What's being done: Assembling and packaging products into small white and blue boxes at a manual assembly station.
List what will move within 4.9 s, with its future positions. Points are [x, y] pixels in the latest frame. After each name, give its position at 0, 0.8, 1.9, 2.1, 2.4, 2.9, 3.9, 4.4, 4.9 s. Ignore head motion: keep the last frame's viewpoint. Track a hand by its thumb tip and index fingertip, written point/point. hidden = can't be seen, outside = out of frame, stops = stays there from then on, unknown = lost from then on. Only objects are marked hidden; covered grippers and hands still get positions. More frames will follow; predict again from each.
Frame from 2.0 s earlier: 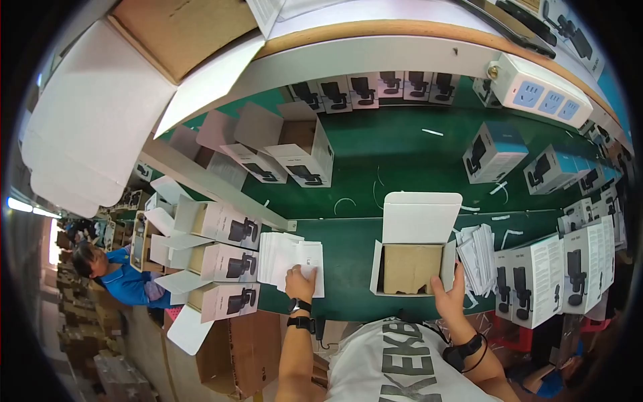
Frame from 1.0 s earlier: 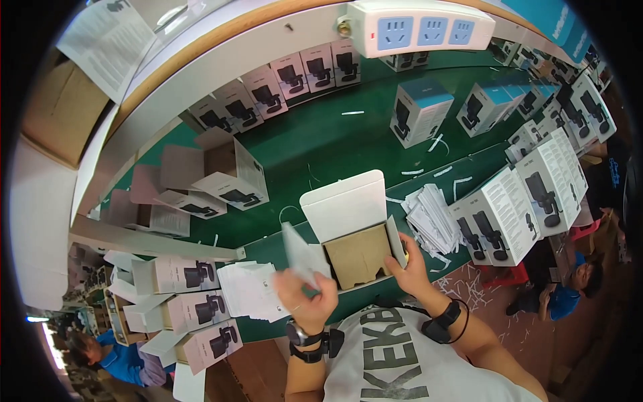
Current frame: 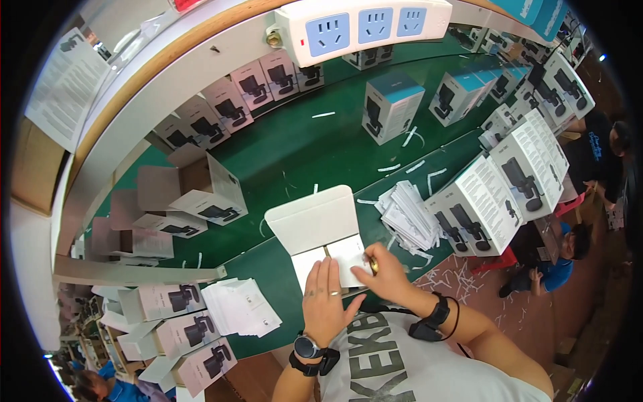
small yellow utility knife: [373, 264] [376, 250] [370, 232] [385, 242] [377, 236] [411, 251] [393, 273] [387, 284] [388, 269]
right hand: [355, 270]/[361, 252] [369, 247]/[369, 240] [356, 236]/[366, 231] [369, 248]/[376, 244] [370, 243]/[376, 241] [398, 247]/[392, 236] [369, 289]/[364, 266] [368, 285]/[366, 267] [366, 283]/[362, 272]

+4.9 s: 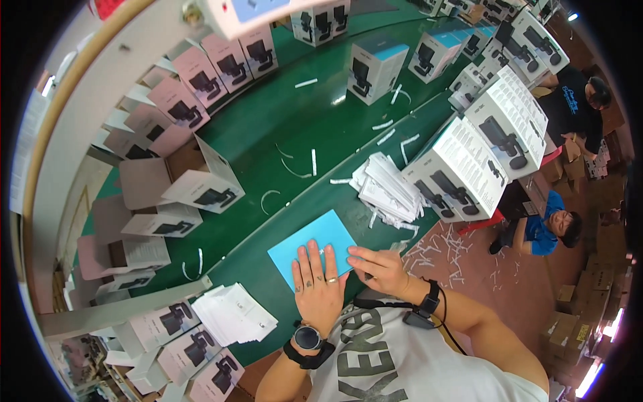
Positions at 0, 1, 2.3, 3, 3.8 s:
white and blue product box: [313, 253] [342, 203] [361, 79] stops
white and blue product box: [202, 178] [202, 178] [266, 210] [347, 237] [324, 245]
white folded instruction leaflet: hidden hidden hidden [251, 318] [291, 283]
small yellow utility knife: [376, 257] [372, 224] [365, 210] hidden hidden
left hand: [345, 276]/[328, 250] [319, 242]/[298, 196] [238, 276]/[246, 256] [240, 321]/[237, 328] [316, 292]/[290, 287]
right hand: [356, 274]/[349, 264] [358, 228]/[353, 219] [349, 226]/[347, 199] [368, 241]/[370, 225] [358, 247]/[362, 229]

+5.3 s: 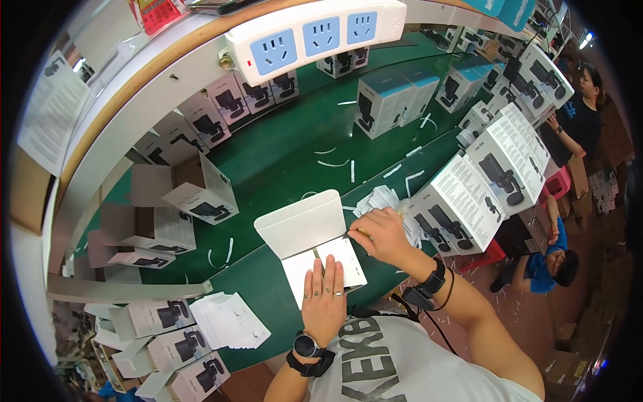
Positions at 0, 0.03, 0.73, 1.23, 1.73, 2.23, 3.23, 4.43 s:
white and blue product box: [321, 266] [321, 267] [315, 275] [329, 275] [319, 272] [320, 263] [331, 257] [363, 112]
small yellow utility knife: [360, 234] [359, 234] [372, 251] [382, 264] [380, 276] [372, 288] [369, 288] [418, 269]
left hand: [342, 295]/[338, 264] [341, 295]/[337, 265] [333, 300]/[329, 272] [364, 307]/[344, 273] [310, 304]/[293, 283] [301, 297]/[291, 283] [335, 290]/[325, 240] [302, 131]/[297, 122]
right hand: [350, 241]/[355, 237] [350, 241]/[355, 237] [404, 300]/[405, 294] [374, 233]/[360, 231] [359, 289]/[351, 267] [356, 284]/[353, 269] [355, 289]/[354, 277] [407, 272]/[401, 267]

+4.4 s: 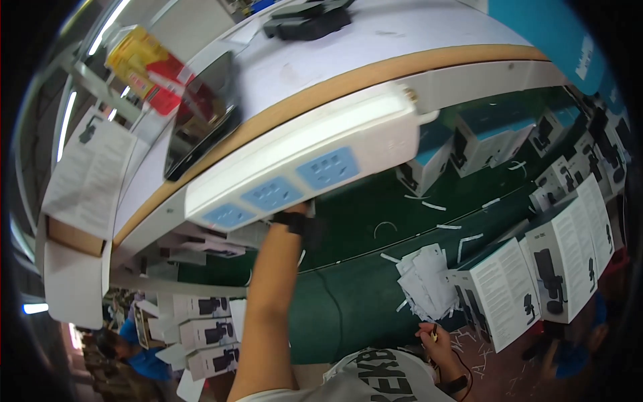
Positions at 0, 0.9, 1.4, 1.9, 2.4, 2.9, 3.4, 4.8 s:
white and blue product box: hidden [371, 302] [359, 298] [350, 294] [350, 293] [349, 296] [349, 297] [360, 296]
white folded instruction leaflet: hidden [271, 327] [238, 341] [279, 316] hidden hidden hidden hidden
small yellow utility knife: [435, 334] hidden hidden hidden [379, 314] [368, 294] [367, 306] [318, 304]
left hand: [357, 175]/[355, 162] [279, 326]/[264, 327] [232, 340]/[243, 333] [283, 326]/[279, 323] [316, 333]/[302, 311] [341, 334]/[345, 313] [340, 335]/[343, 313] [344, 343]/[344, 331]
right hand: [423, 333]/[421, 326] [369, 319]/[378, 302] [360, 324]/[372, 306] [359, 321]/[372, 301] [361, 317]/[374, 298] [359, 294]/[363, 292] [354, 307]/[360, 305] [305, 307]/[304, 305]

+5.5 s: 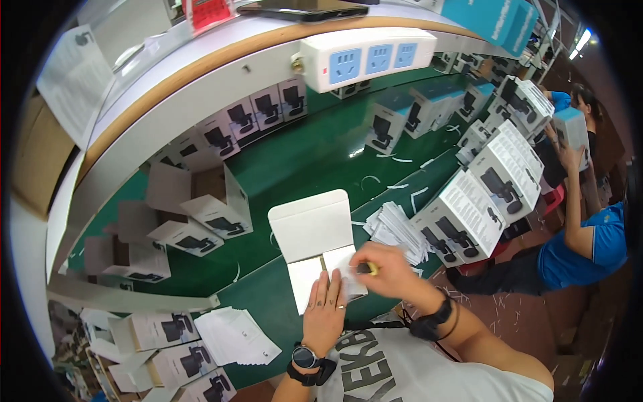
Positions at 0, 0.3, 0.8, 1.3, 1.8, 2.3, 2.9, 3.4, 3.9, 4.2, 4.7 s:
white and blue product box: [325, 271] [335, 272] [335, 288] [339, 277] [341, 270] [342, 260] [357, 230] [385, 119] [380, 138] stops
white and blue product box: [218, 201] [218, 201] [218, 201] [218, 201] [218, 201] [218, 201] [218, 201] [218, 201] [248, 192] [319, 290] [333, 299]
small yellow utility knife: [369, 268] [384, 241] [387, 289] [383, 298] [376, 295] [370, 292] [393, 292] [407, 291] [383, 286] hidden hidden
left hand: [341, 310]/[341, 289] [352, 309]/[347, 280] [327, 317]/[308, 299] [319, 314]/[314, 299] [346, 306]/[335, 272] [337, 300]/[333, 261] [329, 277]/[335, 238] [370, 151]/[363, 128] [230, 234]/[238, 225] [267, 328]/[268, 313] [248, 342]/[236, 347]
right hand: [355, 281]/[353, 267] [369, 237]/[362, 219] [368, 306]/[358, 282] [365, 302]/[362, 280] [365, 301]/[357, 288] [359, 293]/[355, 283] [373, 269]/[368, 260] [399, 290]/[393, 288] [372, 292]/[369, 277] [346, 281]/[349, 257] [362, 291]/[363, 273]

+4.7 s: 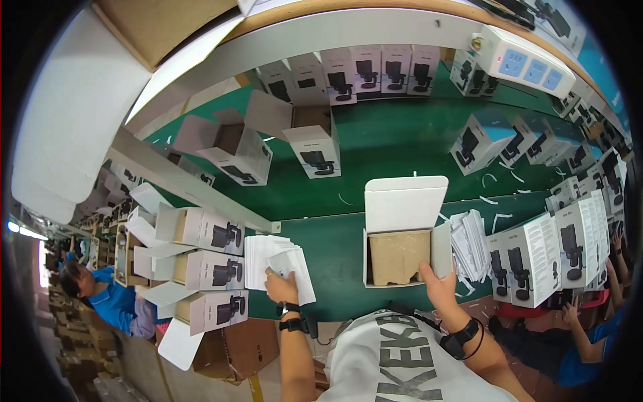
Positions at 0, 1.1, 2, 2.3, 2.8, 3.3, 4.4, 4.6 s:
white and blue product box: [403, 254] [398, 242] [397, 237] [399, 235] [397, 238] [392, 237] [402, 225] [401, 227]
small yellow utility knife: hidden [441, 253] [442, 224] [444, 222] [440, 225] [453, 256] [440, 229] [450, 243]
left hand: [289, 274]/[275, 275] [395, 277]/[389, 241] [409, 273]/[416, 239] [410, 274]/[416, 240] [411, 273]/[417, 239] [408, 272]/[407, 246] [403, 261]/[414, 239] [398, 264]/[413, 236]
right hand: [422, 265]/[429, 248] [424, 251]/[430, 239] [431, 227]/[435, 224] [436, 223]/[440, 220] [422, 224]/[430, 220] [445, 267]/[446, 255] [432, 240]/[436, 225] [448, 244]/[448, 228]

